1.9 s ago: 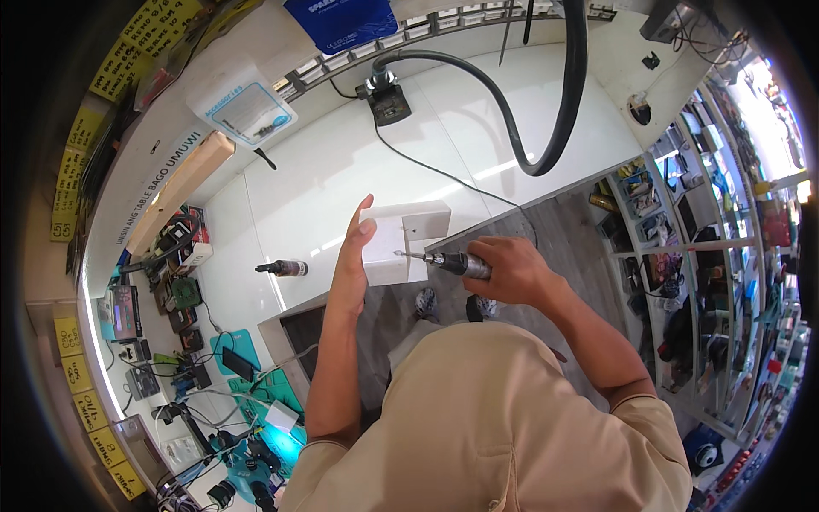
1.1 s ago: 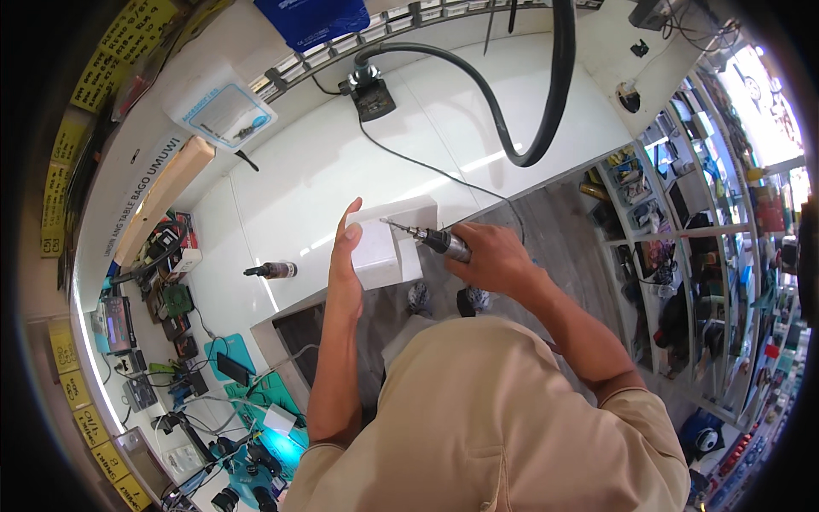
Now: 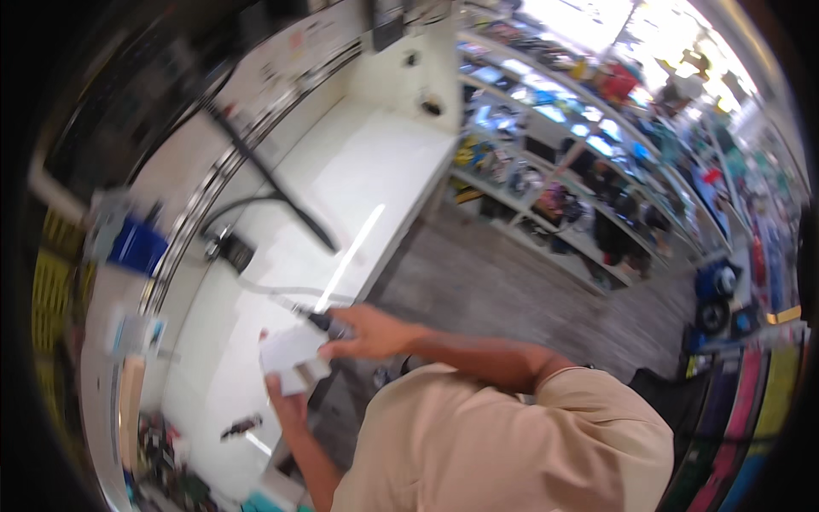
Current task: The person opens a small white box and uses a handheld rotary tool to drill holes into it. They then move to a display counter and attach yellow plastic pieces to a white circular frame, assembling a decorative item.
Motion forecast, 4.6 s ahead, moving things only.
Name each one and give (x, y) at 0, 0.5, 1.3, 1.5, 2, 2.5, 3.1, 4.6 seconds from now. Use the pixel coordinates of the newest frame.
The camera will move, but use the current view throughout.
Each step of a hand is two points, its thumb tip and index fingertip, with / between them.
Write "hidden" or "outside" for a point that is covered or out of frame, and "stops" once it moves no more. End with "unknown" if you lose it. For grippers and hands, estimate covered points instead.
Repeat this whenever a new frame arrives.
small white box: (294, 358) (294, 358) (289, 385) (287, 389) (296, 386) (292, 380) (292, 371) (270, 366)
gray corded rotary tool: (329, 324) (339, 340) (344, 360) (345, 364) (336, 348) (341, 336) (331, 338) (326, 345)
left hand: (269, 377)/(264, 338) (276, 384)/(275, 352) (246, 399)/(262, 351) (242, 400)/(264, 351) (249, 395)/(270, 350) (269, 396)/(252, 354) (290, 380)/(253, 349) (297, 368)/(232, 368)
right hand: (324, 352)/(327, 326) (330, 371)/(324, 355) (346, 381)/(355, 350) (348, 386)/(355, 354) (335, 371)/(348, 340) (339, 359)/(349, 327) (337, 356)/(348, 325) (321, 366)/(339, 343)

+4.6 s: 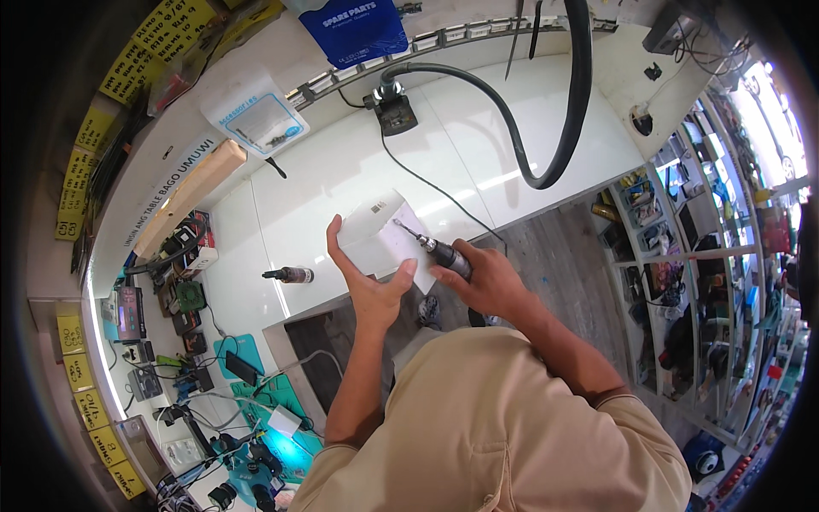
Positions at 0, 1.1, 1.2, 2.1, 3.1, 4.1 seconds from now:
small white box: (383, 241) (376, 237) (368, 234) (360, 209) (373, 257) (388, 248)
gray corded rotary tool: (448, 256) (438, 251) (434, 251) (450, 260) (445, 242) (444, 235)
left hand: (413, 261)/(337, 218) (405, 260)/(327, 221) (391, 241)/(316, 203) (377, 242)/(321, 191) (360, 270)/(354, 234) (366, 239)/(366, 233)
right hand: (432, 273)/(456, 262) (421, 266)/(440, 241) (418, 267)/(433, 246) (435, 275)/(445, 261) (423, 256)/(423, 235) (414, 258)/(424, 206)

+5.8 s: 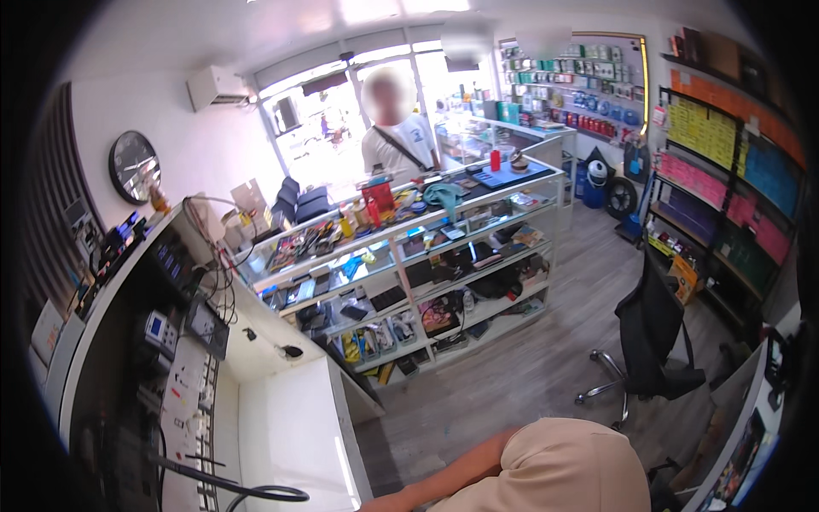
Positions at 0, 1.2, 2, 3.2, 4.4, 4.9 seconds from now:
gray corded rotary tool: hidden outside (336, 504) hidden hidden hidden
left hand: outside outside outside (539, 227)/(556, 230) (585, 187)/(583, 193) (592, 165)/(591, 170)
right hand: outside outside (362, 452)/(355, 433) (561, 260)/(557, 269) (601, 184)/(601, 188) (607, 167)/(607, 172)

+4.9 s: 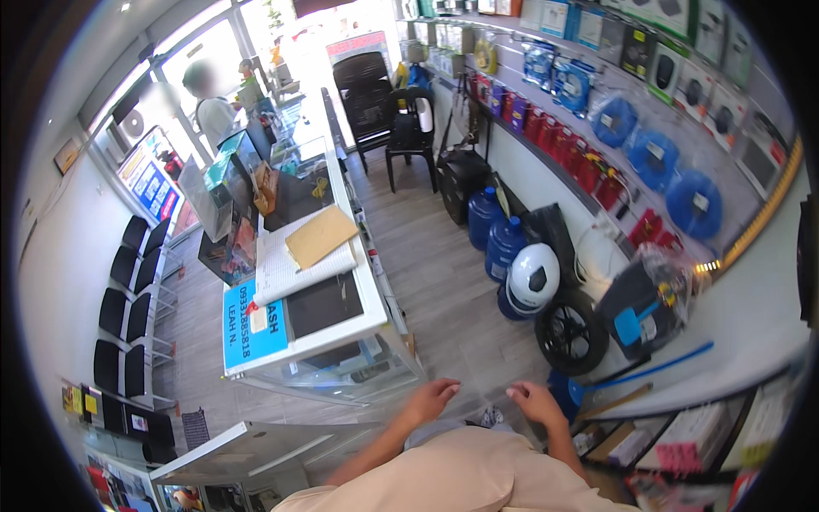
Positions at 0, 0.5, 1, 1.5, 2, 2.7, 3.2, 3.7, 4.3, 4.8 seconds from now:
left hand: (457, 389)/(456, 384) (437, 284)/(438, 288) (393, 172)/(394, 176) (361, 136)/(363, 139) (327, 95)/(326, 97) (265, 65)/(261, 68) (259, 71)/(254, 74) stops
right hand: (508, 391)/(514, 386) (452, 227)/(452, 227) (421, 167)/(422, 172) (376, 117)/(376, 122) (326, 75)/(325, 80) (274, 68)/(272, 67) stops

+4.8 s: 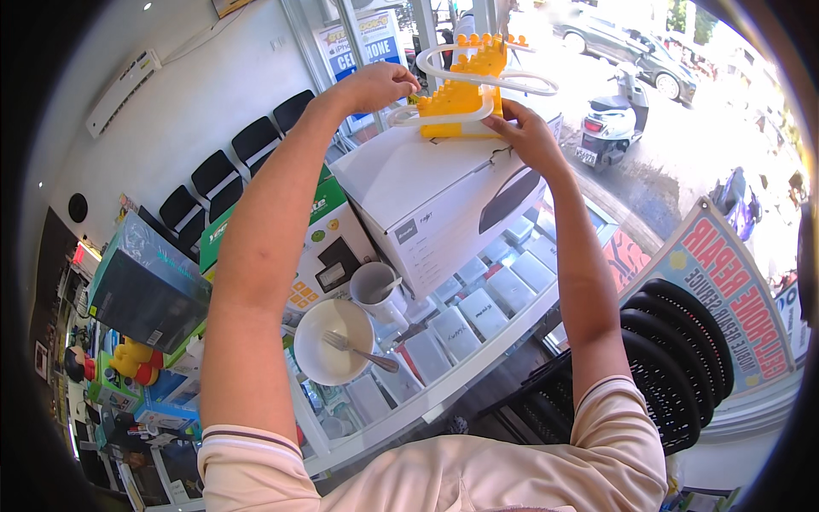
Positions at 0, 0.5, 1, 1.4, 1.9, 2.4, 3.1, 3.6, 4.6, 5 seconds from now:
yellow toy staircase with white looping track: (465, 93) (465, 94) (465, 94) (465, 93) (464, 93) (470, 95) (444, 112) stops
left hand: (411, 80)/(408, 82) (471, 57)/(469, 50) (440, 33)/(441, 30) (419, 84)/(419, 88) (431, 99)/(432, 90) (427, 107)/(430, 104) (405, 134)/(404, 136) (420, 58)/(407, 56) (466, 45)/(458, 23) (440, 27)/(404, 25)
right hand: (481, 117)/(493, 106) (481, 118)/(492, 106) (482, 117)/(491, 106) (481, 118)/(491, 107) (481, 117)/(492, 105) (494, 112)/(494, 101) (477, 123)/(464, 106) stops

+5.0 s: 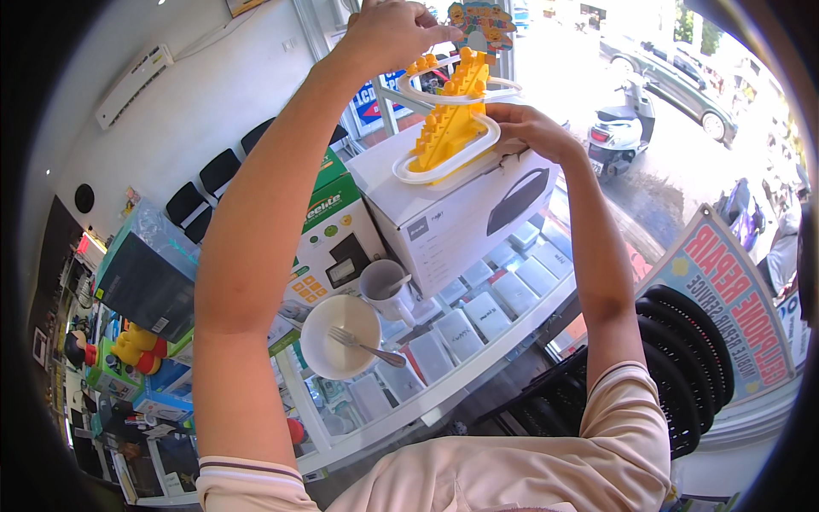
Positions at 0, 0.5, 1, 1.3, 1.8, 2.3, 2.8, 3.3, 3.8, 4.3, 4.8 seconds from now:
left hand: (455, 34)/(420, 31) (437, 122)/(417, 115) (429, 111)/(412, 116) (378, 100)/(367, 112) (359, 113)/(347, 118) (345, 179)/(341, 160) (216, 405)/(232, 381) (241, 483)/(242, 449) (207, 507)/(219, 500) (223, 491)/(240, 479) (259, 480)/(285, 462)
right hand: (487, 132)/(475, 112) (501, 139)/(491, 118) (499, 136)/(490, 119) (500, 131)/(492, 117) (549, 121)/(539, 114) (580, 230)/(563, 228) (603, 294)/(553, 270) outside/(332, 454) outside (362, 63)/(396, 57) (390, 39)/(429, 55)

